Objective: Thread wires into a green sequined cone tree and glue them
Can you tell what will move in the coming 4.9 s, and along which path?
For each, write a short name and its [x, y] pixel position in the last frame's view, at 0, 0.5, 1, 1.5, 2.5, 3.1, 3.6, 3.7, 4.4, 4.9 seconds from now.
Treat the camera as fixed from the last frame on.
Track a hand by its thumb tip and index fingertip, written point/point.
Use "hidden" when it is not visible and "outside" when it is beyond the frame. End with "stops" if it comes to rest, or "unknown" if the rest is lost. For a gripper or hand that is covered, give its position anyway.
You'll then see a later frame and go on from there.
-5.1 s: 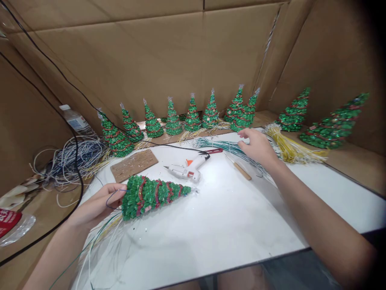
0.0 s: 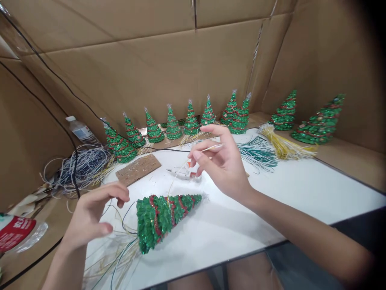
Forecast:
green sequined cone tree: [163, 216] [163, 216] [162, 216] [164, 208] [160, 202] [162, 198] [162, 198] [163, 199] stops
yellow and white wire pair: [188, 162] [191, 176] [195, 179] [196, 180] [222, 210] [224, 201] [229, 200] [230, 200] [218, 213] [207, 218]
left hand: [114, 226]/[127, 203] [127, 200]/[132, 197] [136, 247]/[134, 235] [140, 216]/[126, 230] [144, 187]/[133, 209] [145, 180]/[139, 202] [148, 194]/[140, 210] unknown
right hand: [194, 151]/[201, 130] [184, 174]/[180, 173] [187, 182]/[182, 181] [189, 182]/[195, 189] [186, 199]/[188, 207] [189, 187]/[189, 195] [194, 182]/[194, 190] [195, 181]/[195, 190] [189, 194]/[191, 203] [184, 200]/[188, 205]

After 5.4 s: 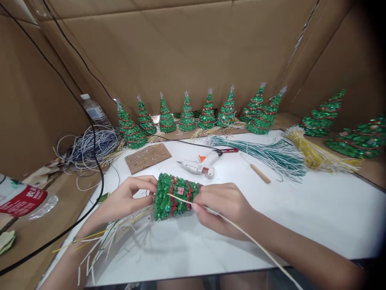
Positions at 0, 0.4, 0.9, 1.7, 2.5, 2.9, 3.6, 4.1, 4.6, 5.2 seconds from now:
green sequined cone tree: [174, 196] [169, 197] [173, 197] [172, 197] [172, 197] [169, 198] stops
yellow and white wire pair: [235, 226] [218, 222] [209, 226] [176, 199] [175, 196] [169, 195] hidden hidden hidden hidden
left hand: [160, 196]/[161, 203] [162, 197]/[165, 203] [161, 195]/[159, 200] [159, 194]/[161, 200] [159, 195]/[155, 204] [158, 197]/[161, 205] [162, 197]/[166, 201] [167, 198]/[169, 204] [163, 199]/[165, 208] [166, 201]/[169, 200]
right hand: [197, 203]/[198, 210] [178, 196]/[188, 205] [190, 205]/[195, 212] [183, 199]/[191, 209] [178, 200]/[182, 199] [172, 193]/[174, 198] [160, 184]/[152, 176] [159, 185]/[152, 177] [159, 185]/[152, 175] [162, 180]/[154, 172]

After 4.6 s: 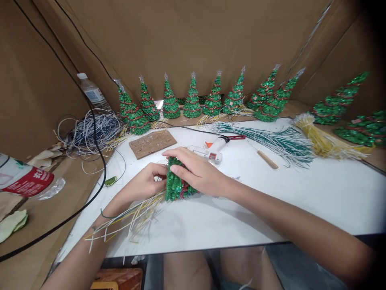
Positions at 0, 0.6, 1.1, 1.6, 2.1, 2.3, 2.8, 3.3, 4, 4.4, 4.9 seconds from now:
green sequined cone tree: [179, 182] [181, 181] [181, 183] [181, 183] [183, 183] [192, 181] [191, 181] [192, 181] [192, 185] stops
white hot glue gun: [208, 152] [208, 152] [208, 152] [208, 152] [208, 152] [208, 152] [205, 152] [219, 149] [217, 165] [214, 164] [208, 154]
left hand: [173, 181]/[175, 190] [177, 183]/[180, 182] [176, 181]/[177, 183] [176, 179]/[176, 183] [178, 181]/[171, 188] [178, 182]/[176, 186] [179, 181]/[180, 185] [179, 183]/[181, 188] [178, 183]/[182, 187] [179, 183]/[181, 190] [178, 183]/[179, 192]
right hand: [172, 167]/[163, 157] [175, 161]/[166, 154] [175, 163]/[165, 155] [173, 164]/[165, 156] [183, 153]/[172, 147] [215, 142]/[202, 136] [221, 146]/[209, 144] [228, 143]/[236, 142] [231, 151]/[237, 147] [235, 148]/[236, 142] [225, 144]/[229, 137]

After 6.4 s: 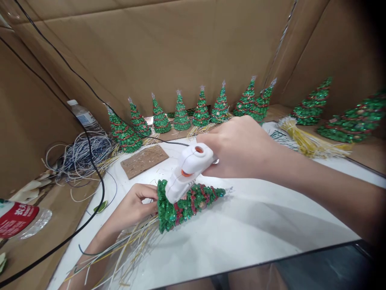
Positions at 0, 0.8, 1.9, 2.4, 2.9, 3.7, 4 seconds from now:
white hot glue gun: [189, 171] [186, 170] [222, 200] [227, 164] [209, 162] stops
right hand: [203, 162]/[207, 150] [202, 159]/[206, 148] [213, 160]/[230, 160] [238, 147]/[238, 150] [227, 159]/[219, 156] [212, 206]/[208, 188] [218, 211]/[211, 186]

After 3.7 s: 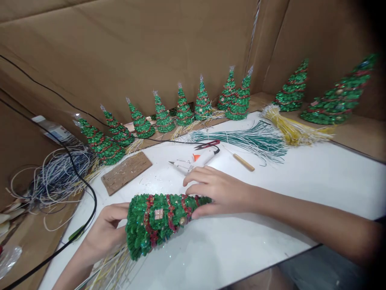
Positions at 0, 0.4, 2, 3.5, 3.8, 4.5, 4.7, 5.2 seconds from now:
green sequined cone tree: [162, 218] [160, 219] [162, 206] [161, 205] [163, 209] [166, 208] [168, 206] [171, 206]
left hand: [144, 227]/[146, 229] [141, 229]/[145, 226] [129, 205]/[135, 199] unknown
right hand: [193, 218]/[188, 197] [201, 222]/[191, 195] [197, 205]/[196, 196] [195, 208]/[192, 196] [197, 213]/[191, 196] [197, 203]/[196, 194] [196, 202]/[195, 194] [193, 201]/[192, 195]

